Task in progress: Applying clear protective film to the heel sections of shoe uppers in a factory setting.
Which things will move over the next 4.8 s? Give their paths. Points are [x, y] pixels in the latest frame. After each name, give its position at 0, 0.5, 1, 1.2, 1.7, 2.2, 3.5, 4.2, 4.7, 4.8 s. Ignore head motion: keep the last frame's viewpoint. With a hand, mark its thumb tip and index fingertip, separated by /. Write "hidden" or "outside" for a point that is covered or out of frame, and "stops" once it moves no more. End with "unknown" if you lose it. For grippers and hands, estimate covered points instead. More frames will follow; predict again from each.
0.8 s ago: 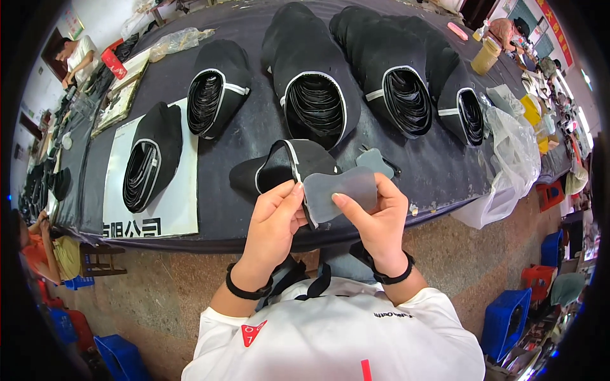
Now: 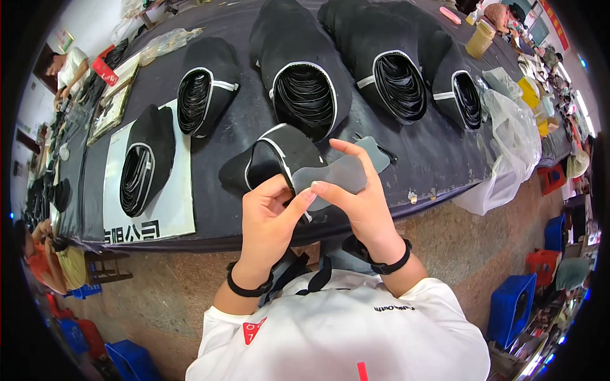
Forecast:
black shoe upper with white trim: [276, 162] [297, 168] [298, 199] [306, 206] [310, 234] [311, 224] [330, 231] stops
translucent gray heel film patch: [330, 181] [311, 192] [311, 189] [305, 174] [307, 191] [302, 194] [329, 228] [325, 233] [326, 231] [318, 221]
left hand: [311, 192]/[314, 176] [290, 191]/[299, 178] [318, 216]/[319, 187] [304, 204]/[306, 195] [309, 216]/[307, 213] [284, 200]/[290, 183] [317, 239]/[323, 213] [312, 243]/[314, 219] [316, 246]/[318, 219] [304, 239]/[308, 210]
right hand: [319, 183]/[339, 142] [338, 184]/[328, 156] [338, 175]/[337, 159] [341, 182]/[342, 160] [336, 208]/[334, 197] [421, 158]/[415, 159] [348, 233]/[355, 199] [344, 211]/[347, 209] [349, 198]/[352, 199] [359, 195]/[357, 198]

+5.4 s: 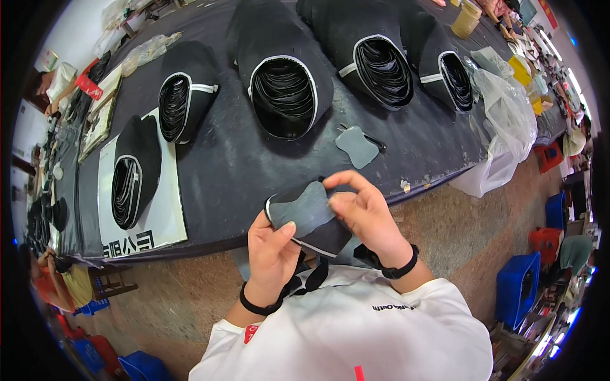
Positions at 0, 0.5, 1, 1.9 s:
black shoe upper with white trim: [311, 221] [316, 218] [309, 223] [292, 92]
translucent gray heel film patch: [303, 211] [314, 228] [310, 251] hidden
left hand: [291, 226]/[292, 199] [291, 187]/[316, 194] [309, 226]/[310, 209] [309, 131]/[305, 81]
right hand: [332, 202]/[327, 196] [325, 192]/[310, 199] [332, 220]/[311, 237] [367, 201]/[366, 192]

